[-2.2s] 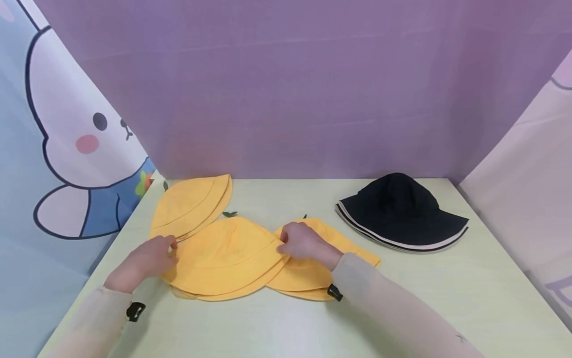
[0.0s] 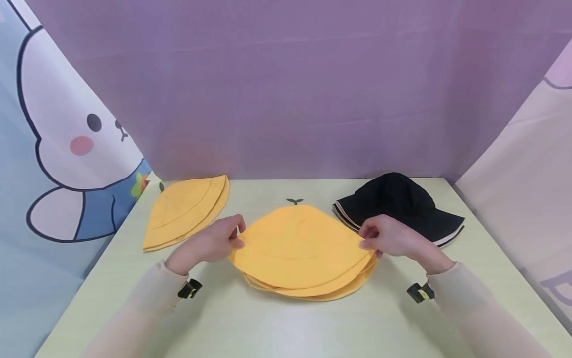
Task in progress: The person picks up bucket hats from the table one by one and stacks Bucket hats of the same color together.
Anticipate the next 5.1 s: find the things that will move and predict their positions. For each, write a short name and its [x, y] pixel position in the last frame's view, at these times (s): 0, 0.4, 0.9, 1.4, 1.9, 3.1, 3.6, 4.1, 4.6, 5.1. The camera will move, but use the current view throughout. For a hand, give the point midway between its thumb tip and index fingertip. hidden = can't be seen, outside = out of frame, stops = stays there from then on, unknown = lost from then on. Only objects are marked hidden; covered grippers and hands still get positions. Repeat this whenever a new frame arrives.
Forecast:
yellow bucket hat with green leaf: [186, 210] [186, 210] [186, 210] [186, 210] [186, 210] [182, 207] [183, 207] [205, 205] [220, 214] [222, 213]
left hand: [242, 238] [253, 245] [254, 251] [254, 252] [249, 245] [216, 206] [217, 206] [231, 223] [246, 241] [233, 237]
right hand: [359, 245] [366, 253] [363, 254] [340, 256] [341, 261] [342, 260] [342, 259] [343, 259] [342, 260] [333, 248]

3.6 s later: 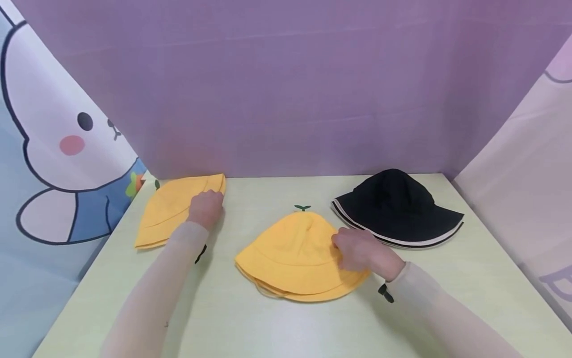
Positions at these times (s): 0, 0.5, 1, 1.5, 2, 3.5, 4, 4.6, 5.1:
yellow bucket hat with green leaf: [179, 207] [201, 205] [217, 214] [219, 213] [223, 218] [220, 213] [244, 206] [288, 213] [306, 242]
left hand: [214, 205] [229, 222] [244, 241] [231, 237] [189, 226] [173, 211] [193, 202] [233, 202] [255, 229]
right hand: [341, 258] [342, 258] [341, 259] [333, 247] [289, 215] [263, 198] [291, 195] [342, 210] [361, 242]

